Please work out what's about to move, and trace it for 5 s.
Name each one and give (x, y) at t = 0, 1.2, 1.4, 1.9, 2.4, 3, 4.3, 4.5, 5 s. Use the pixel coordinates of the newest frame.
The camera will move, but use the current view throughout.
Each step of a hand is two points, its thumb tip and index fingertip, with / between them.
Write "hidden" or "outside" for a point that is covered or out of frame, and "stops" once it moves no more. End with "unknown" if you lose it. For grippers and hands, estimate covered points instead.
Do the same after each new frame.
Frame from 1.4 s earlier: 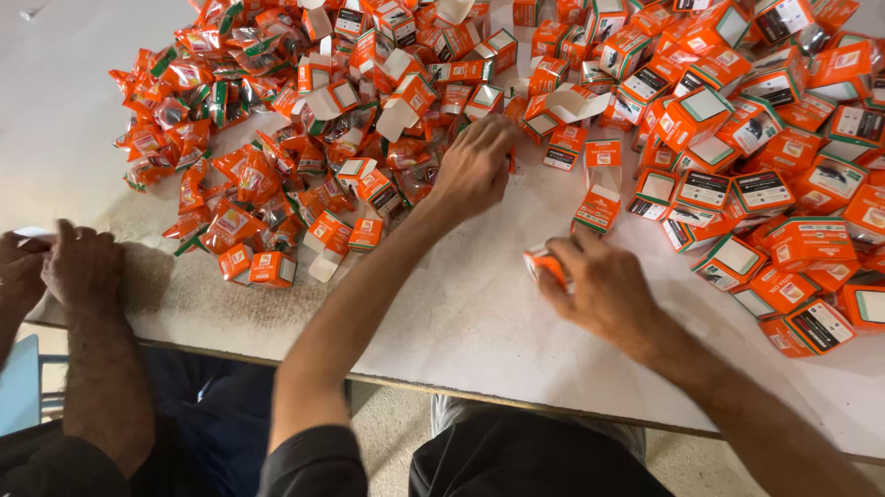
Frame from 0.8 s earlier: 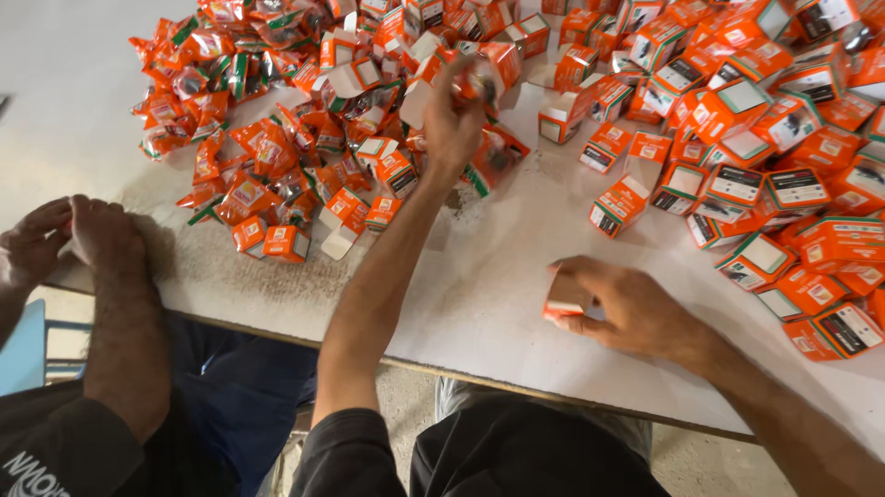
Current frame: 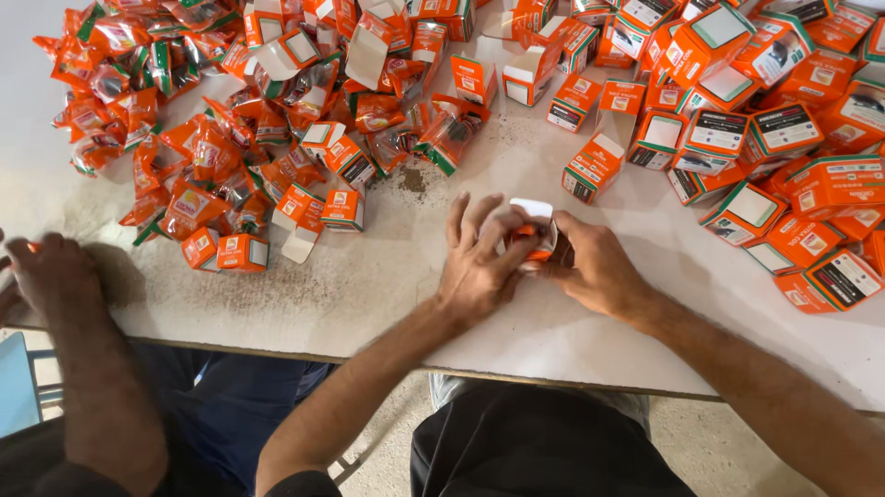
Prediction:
small orange carton: (534, 237) (539, 236) (530, 242) (534, 243) (695, 84) hidden hidden hidden hidden
small orange carton: (593, 166) (593, 166) (593, 166) (593, 166) (593, 166) (546, 209) (551, 221) stops
orange plastic packet: (449, 134) (449, 134) (449, 134) (449, 134) (449, 134) (450, 130) (541, 210) (536, 215) (546, 222)
left hand: (528, 263)/(540, 236) (528, 236)/(536, 218) (527, 266)/(534, 231) (511, 271)/(527, 253) (572, 211)/(549, 154) (487, 155)/(470, 126) (551, 212)/(527, 178) (550, 203)/(523, 188) (541, 210)/(532, 215)
right hand: (530, 271)/(549, 239) (531, 265)/(544, 234) (536, 264)/(551, 227) (535, 266)/(542, 235) (630, 189)/(651, 166) (549, 242)/(564, 188) (544, 252)/(562, 200) stops

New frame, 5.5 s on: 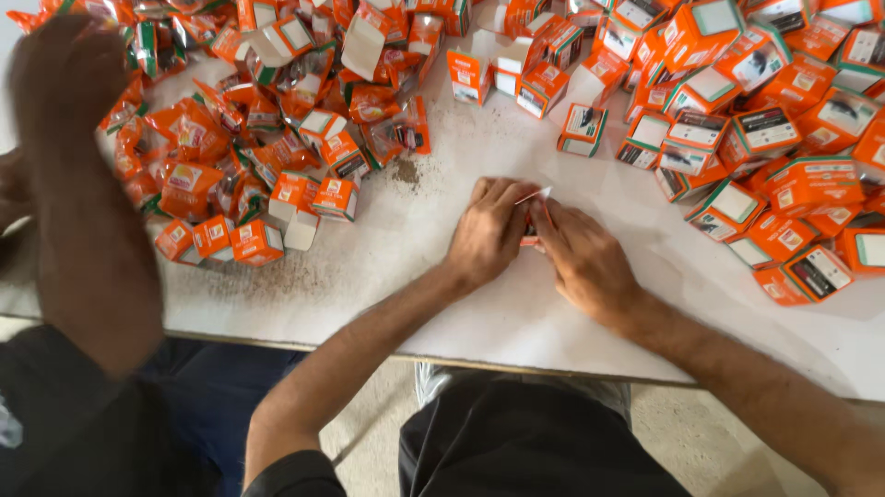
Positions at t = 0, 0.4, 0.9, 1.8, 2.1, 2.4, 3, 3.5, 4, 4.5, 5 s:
small orange carton: (534, 218) (534, 222) (547, 224) (526, 225) (532, 230) (584, 184) hidden hidden hidden hidden hidden
small orange carton: (582, 130) (582, 130) (582, 130) (582, 130) (582, 130) (582, 130) (644, 158) (645, 138) stops
small orange carton: (541, 87) (541, 87) (541, 87) (541, 87) (541, 87) (541, 87) (541, 87) (534, 73) (481, 216) (480, 241) (508, 236)
orange plastic packet: (409, 127) (409, 127) (409, 127) (409, 127) (409, 127) (409, 127) (409, 127) (409, 127) (411, 125) (485, 166) (508, 247)
left hand: (523, 209)/(530, 187) (527, 246)/(538, 215) (525, 245)/(546, 221) (509, 245)/(521, 216) (515, 249)/(523, 217) (513, 215)/(510, 171) (565, 178)/(578, 119) (546, 98)/(526, 81) (404, 161)/(404, 112) (487, 184)/(465, 137) (498, 271)/(513, 251)
right hand: (547, 247)/(539, 203) (538, 246)/(562, 203) (544, 245)/(551, 196) (544, 254)/(544, 201) (530, 263)/(534, 200) (585, 212)/(604, 161) (667, 168)/(678, 111) (565, 224)/(585, 170) (541, 243)/(551, 178) (461, 275)/(490, 196) (513, 261)/(507, 219)

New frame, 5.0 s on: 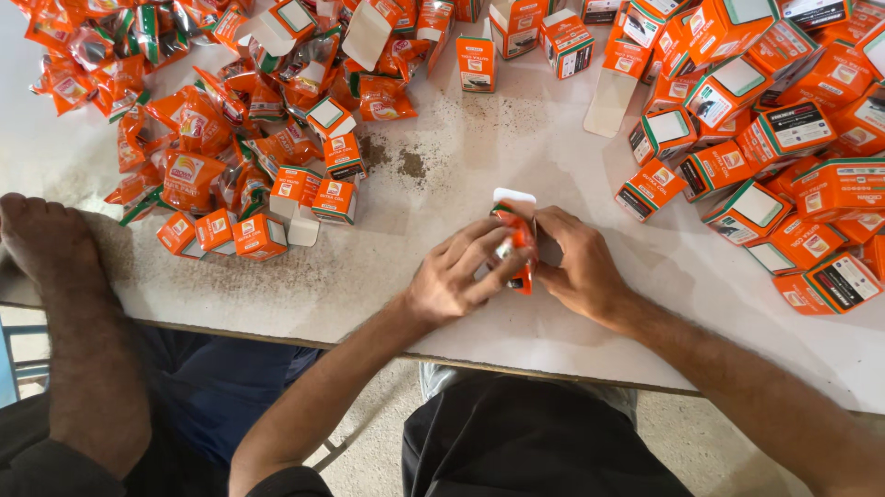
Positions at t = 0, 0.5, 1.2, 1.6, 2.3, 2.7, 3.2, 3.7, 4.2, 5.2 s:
small orange carton: (516, 235) (508, 232) (506, 236) (512, 238) (516, 242) (513, 245) (770, 76) stops
small orange carton: (476, 64) (476, 64) (476, 64) (476, 64) (476, 64) (476, 64) (494, 68) (533, 195) (538, 203) (527, 211)
orange plastic packet: (384, 98) (384, 98) (384, 98) (384, 98) (384, 98) (384, 98) (384, 98) (388, 94) (492, 171) (531, 212)
left hand: (505, 271)/(521, 253) (507, 235)/(498, 199) (499, 226)/(508, 222) (507, 258)/(518, 224) (508, 261)/(507, 248) (506, 271)/(509, 250) (511, 81)/(481, 57) (397, 135)/(390, 82) (476, 181)/(481, 150) (528, 211)/(513, 176)
right hand: (521, 261)/(515, 218) (507, 265)/(518, 212) (517, 263)/(514, 226) (514, 263)/(534, 225) (513, 264)/(518, 239) (531, 266)/(528, 255) (527, 228)/(566, 153) (527, 216)/(547, 162) (535, 233)/(548, 185) (529, 244)/(551, 185)

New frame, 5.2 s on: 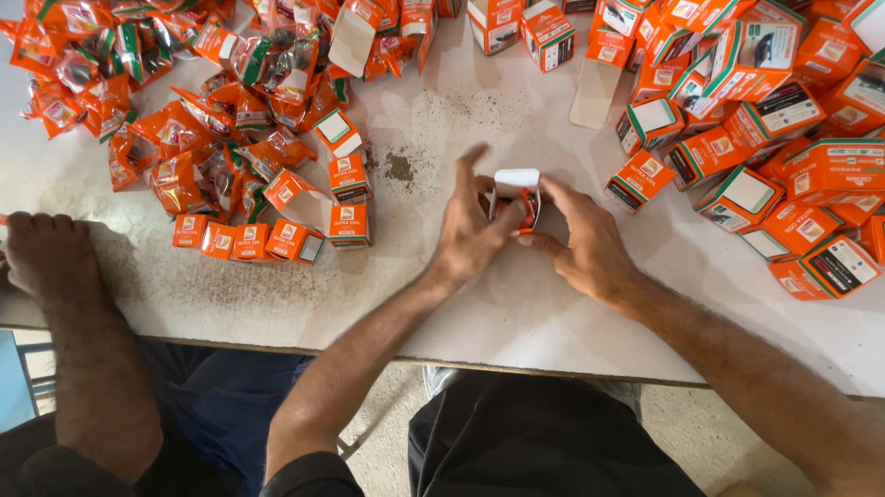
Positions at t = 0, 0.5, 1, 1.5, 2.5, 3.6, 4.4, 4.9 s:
small orange carton: (516, 207) (512, 210) (518, 217) (521, 225) outside hidden hidden hidden
small orange carton: (610, 46) (610, 46) (610, 46) (610, 46) (575, 124) (525, 203) (531, 200) (523, 210)
orange plastic packet: hidden hidden hidden hidden hidden (304, 96) (528, 203) (524, 213)
left hand: (517, 207)/(501, 173) (497, 210)/(511, 200) (517, 244)/(521, 215) (515, 239)/(515, 221) (546, 127)/(557, 100) (334, 128)/(311, 99) (538, 217)/(532, 197) (520, 200)/(514, 180)
right hand: (520, 240)/(539, 180) (528, 239)/(519, 205) (525, 235)/(546, 198) (523, 239)/(528, 206) (554, 194)/(598, 118) (530, 234)/(539, 186) (531, 240)/(537, 195) (524, 244)/(543, 189)

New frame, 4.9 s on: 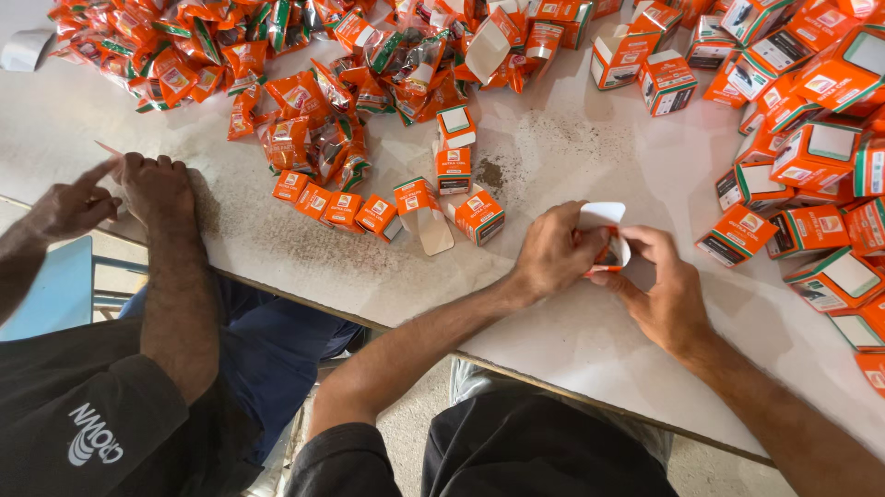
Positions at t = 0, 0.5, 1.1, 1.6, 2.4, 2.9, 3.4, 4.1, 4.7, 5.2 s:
small orange carton: (603, 246) (601, 265) (610, 265) hidden hidden hidden hidden hidden hidden hidden
small orange carton: (477, 215) (477, 215) (477, 215) (535, 232) (580, 251) (612, 254) (611, 254) (601, 249) (617, 256) (608, 259)
orange plastic packet: hidden hidden hidden hidden (395, 153) (475, 164) (595, 268) hidden hidden hidden
left hand: (600, 236)/(597, 215) (589, 282)/(599, 255) (582, 286)/(601, 272) (538, 257)/(538, 209) (392, 151)/(390, 117) (474, 197)/(468, 162) (580, 282)/(606, 252) (588, 243)/(587, 232) (580, 258)/(595, 234) (588, 279)/(592, 262)
right hand: (595, 278)/(627, 231) (598, 282)/(620, 246) (600, 287)/(612, 258) (590, 273)/(607, 221) (574, 280)/(594, 233) (592, 285)/(612, 238) (586, 297)/(608, 240) (593, 282)/(598, 242) (595, 283)/(606, 258) (594, 282)/(618, 249)

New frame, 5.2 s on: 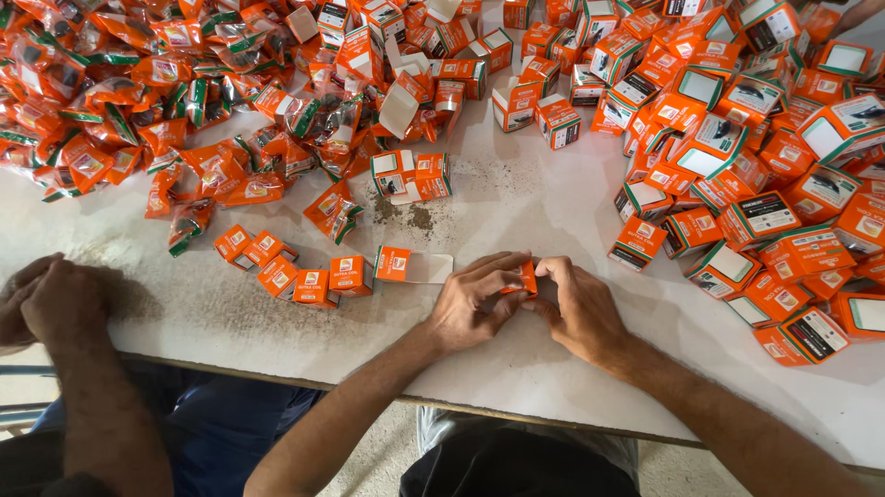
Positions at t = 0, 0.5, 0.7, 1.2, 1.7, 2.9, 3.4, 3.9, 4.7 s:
small orange carton: (521, 279) (549, 257) (764, 95) hidden hidden hidden hidden hidden hidden
small orange carton: (393, 262) (393, 262) (393, 262) (475, 271) (501, 281) (505, 272) (508, 278) (504, 277) (519, 289)
orange plastic packet: (333, 211) (333, 211) (333, 211) (333, 211) (336, 194) (511, 271) (507, 267) (501, 269) hidden
left hand: (522, 300)/(522, 284) (511, 313)/(509, 286) (503, 297)/(504, 276) (455, 296)/(443, 251) (357, 221)/(343, 188) (510, 296)/(517, 271) (508, 282)/(498, 262) (510, 279)/(504, 266) (512, 312)/(519, 275)
right hand: (529, 302)/(543, 269) (580, 280)/(573, 262) (623, 216)/(668, 176) (498, 338)/(496, 279) (504, 311)/(511, 262) (499, 323)/(521, 263) (510, 313)/(526, 252) (519, 304)/(524, 253) (523, 310)/(536, 276)

